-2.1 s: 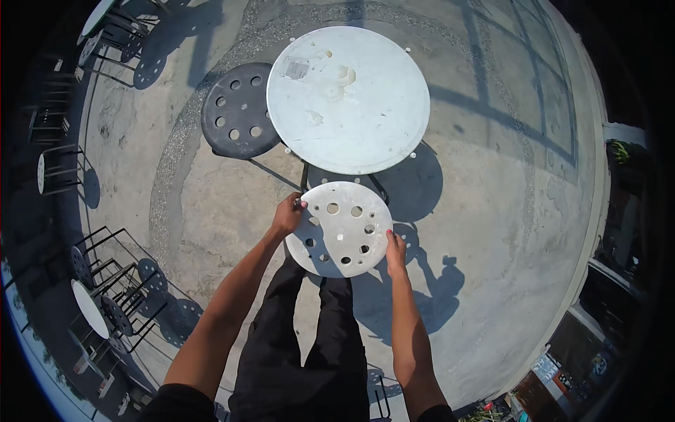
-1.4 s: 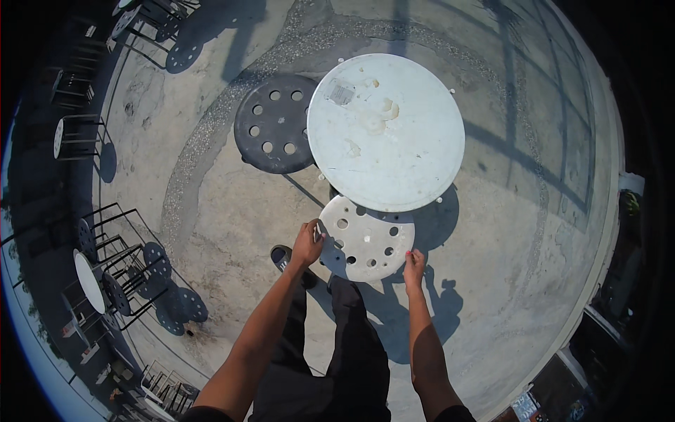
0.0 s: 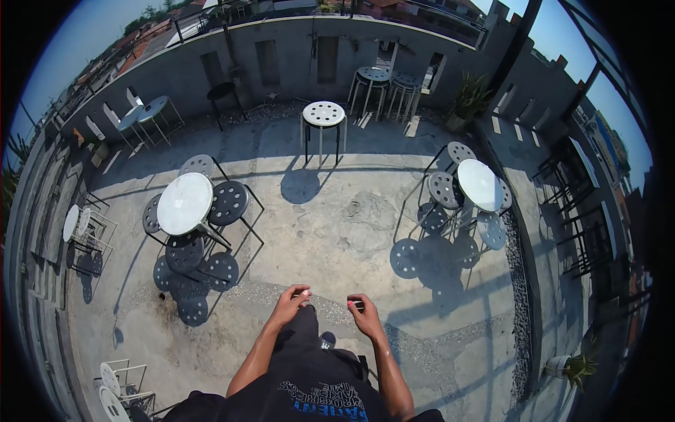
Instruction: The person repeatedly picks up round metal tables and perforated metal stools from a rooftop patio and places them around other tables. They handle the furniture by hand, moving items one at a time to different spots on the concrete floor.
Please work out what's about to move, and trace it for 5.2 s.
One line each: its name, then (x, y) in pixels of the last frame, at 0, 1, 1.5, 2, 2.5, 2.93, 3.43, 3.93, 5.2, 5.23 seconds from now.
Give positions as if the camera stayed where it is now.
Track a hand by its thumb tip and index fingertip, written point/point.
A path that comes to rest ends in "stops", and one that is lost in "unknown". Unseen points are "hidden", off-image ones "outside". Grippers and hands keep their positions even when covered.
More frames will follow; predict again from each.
white perforated stool with white legs: (324, 114) (324, 114) (322, 116) (329, 98) (345, 92) (383, 150) (378, 212) (279, 317) outside outside
left hand: (306, 292)/(308, 288) (317, 137)/(317, 141) (316, 137)/(307, 144) (322, 112)/(321, 118) (352, 116)/(349, 123) (402, 197)/(392, 198) (402, 252)/(393, 256) (321, 339)/(321, 338) outside outside
right hand: (349, 302)/(350, 298) (345, 138)/(345, 140) (337, 121)/(340, 116) (347, 90)/(349, 94) (327, 75)/(327, 78) (341, 130)/(335, 130) (319, 222)/(314, 219) (230, 309)/(232, 301) outside outside

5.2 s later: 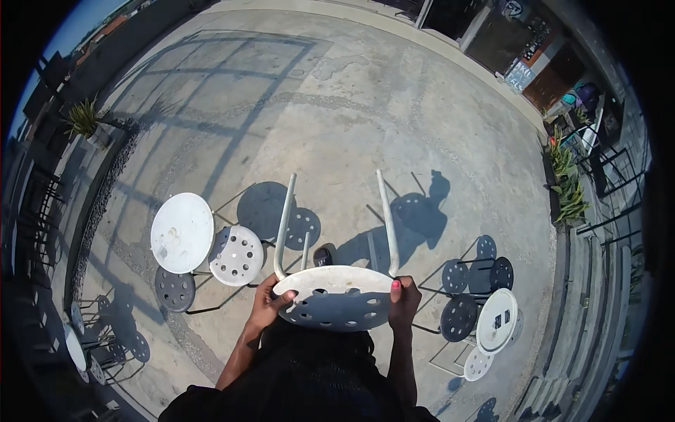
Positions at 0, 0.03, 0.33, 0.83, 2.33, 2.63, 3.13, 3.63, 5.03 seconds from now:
white perforated stool with white legs: (335, 298) (334, 283) (328, 155) (262, 79) (208, 189) (204, 186) (201, 192) (197, 186) (197, 186)
left hand: (292, 298)/(288, 286) (295, 286)/(291, 275) (304, 193)/(299, 189) (258, 131)/(254, 135) (229, 212)/(237, 218) (227, 206)/(231, 214) (227, 212)/(234, 223) (210, 156)/(213, 162) (84, 335)/(89, 339)
right hand: (391, 288)/(388, 292) (392, 272)/(390, 276) (393, 156)/(392, 168) (287, 75)/(290, 81) (198, 196)/(199, 195) (196, 193)/(197, 190) (191, 198)/(190, 199) (193, 130)/(195, 133) (76, 325)/(76, 330)

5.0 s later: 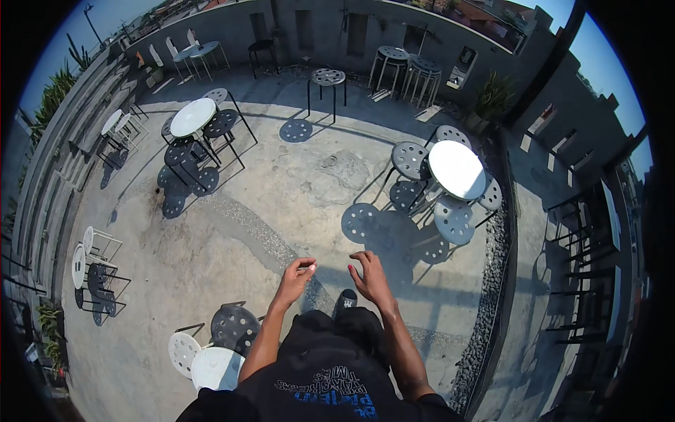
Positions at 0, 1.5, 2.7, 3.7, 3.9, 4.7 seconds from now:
scuffed black perforated stool: (328, 77) (328, 77) (327, 76) (343, 81) (337, 99) (351, 235)
left hand: (314, 264)/(314, 258) (322, 82)/(323, 86) (321, 92)/(324, 97) (374, 101)/(376, 101) (371, 119)/(374, 118) (391, 242)/(394, 238)
right hand: (352, 267)/(354, 258) (348, 82)/(349, 84) (334, 69)/(340, 73) (303, 94)/(314, 92) (296, 119)/(304, 119) (294, 266)/(294, 260)

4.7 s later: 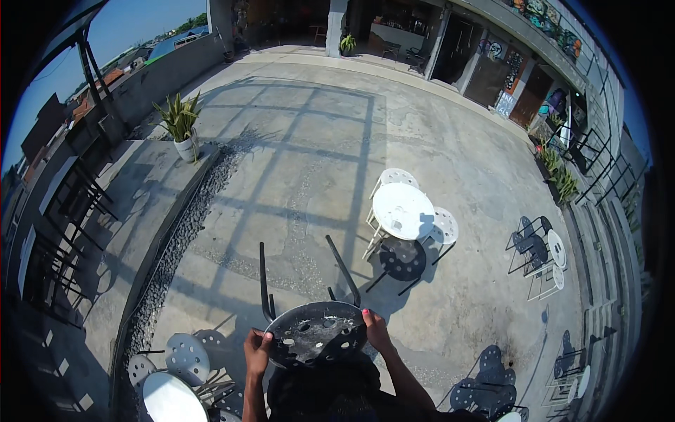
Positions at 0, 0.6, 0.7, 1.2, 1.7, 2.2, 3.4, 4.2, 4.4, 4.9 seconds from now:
scuffed black perforated stool: (315, 334) (300, 187) (302, 167) (338, 147) (343, 187) (357, 201) (359, 208) hidden hidden hidden
left hand: (270, 334)/(266, 340) (262, 205)/(258, 210) (264, 183)/(260, 189) (318, 150)/(316, 152) (341, 190)/(337, 190) (357, 205)/(354, 205) (333, 221)/(336, 223) (406, 414)/(408, 417) outside outside
right hand: (365, 311)/(364, 320) (329, 210)/(334, 220) (323, 195)/(332, 203) (336, 185)/(348, 194) (329, 222)/(333, 234) (351, 234)/(353, 243) (270, 272)/(267, 277) outside outside outside

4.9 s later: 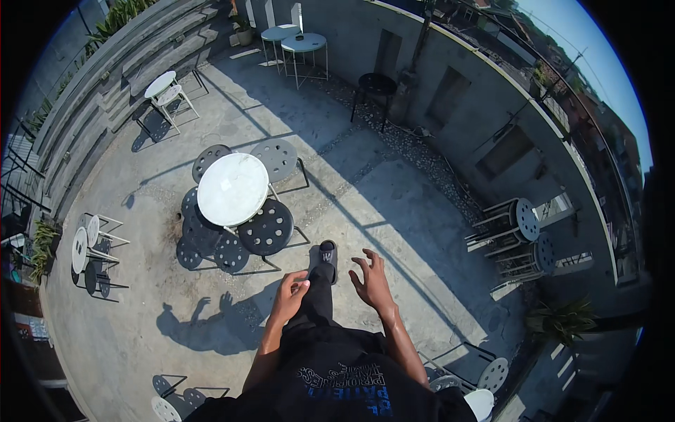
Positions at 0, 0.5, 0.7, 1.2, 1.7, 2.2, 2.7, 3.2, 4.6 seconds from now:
round white table with ashtray: (304, 42) (304, 42) (304, 42) (304, 42) (304, 42) (304, 42) (301, 48) (292, 41) (235, 54)
left hand: (308, 283)/(306, 273) (310, 123)/(308, 122) (308, 105)/(307, 106) (303, 69)/(303, 72) (288, 48)/(288, 51) (290, 62)/(284, 67) (292, 61)/(288, 68) (287, 57)/(287, 66) (237, 61)/(242, 76)
right hand: (353, 274)/(356, 259) (354, 162)/(356, 154) (350, 130)/(352, 123) (330, 64)/(329, 59) (327, 53)/(328, 51) (327, 50)/(330, 51) (325, 47)/(331, 52) (306, 39)/(311, 45) (220, 50)/(223, 57)

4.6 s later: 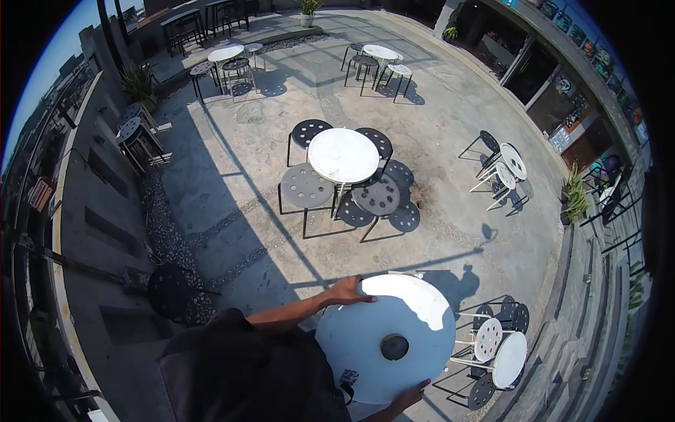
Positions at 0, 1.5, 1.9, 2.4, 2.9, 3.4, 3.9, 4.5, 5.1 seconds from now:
round white table with ashtray: (386, 338) (520, 244) (530, 233) (548, 218) (561, 211) (566, 208) (570, 198) (569, 181) (564, 159)
left hand: (373, 301)/(357, 284) (513, 217)/(498, 213) (526, 211)/(511, 209) (543, 200)/(532, 198) (553, 196)/(545, 194) (561, 195)/(553, 193) (567, 186)/(560, 185) (566, 174)/(559, 175) (560, 154)/(555, 155)
right hand: (429, 379)/(418, 379) (537, 277)/(528, 285) (547, 261)/(539, 270) (560, 246)/(554, 253) (569, 233)/(564, 240) (574, 226)/(570, 233) (578, 212)/(575, 218) (575, 185)/(572, 189) (568, 162)/(566, 167)

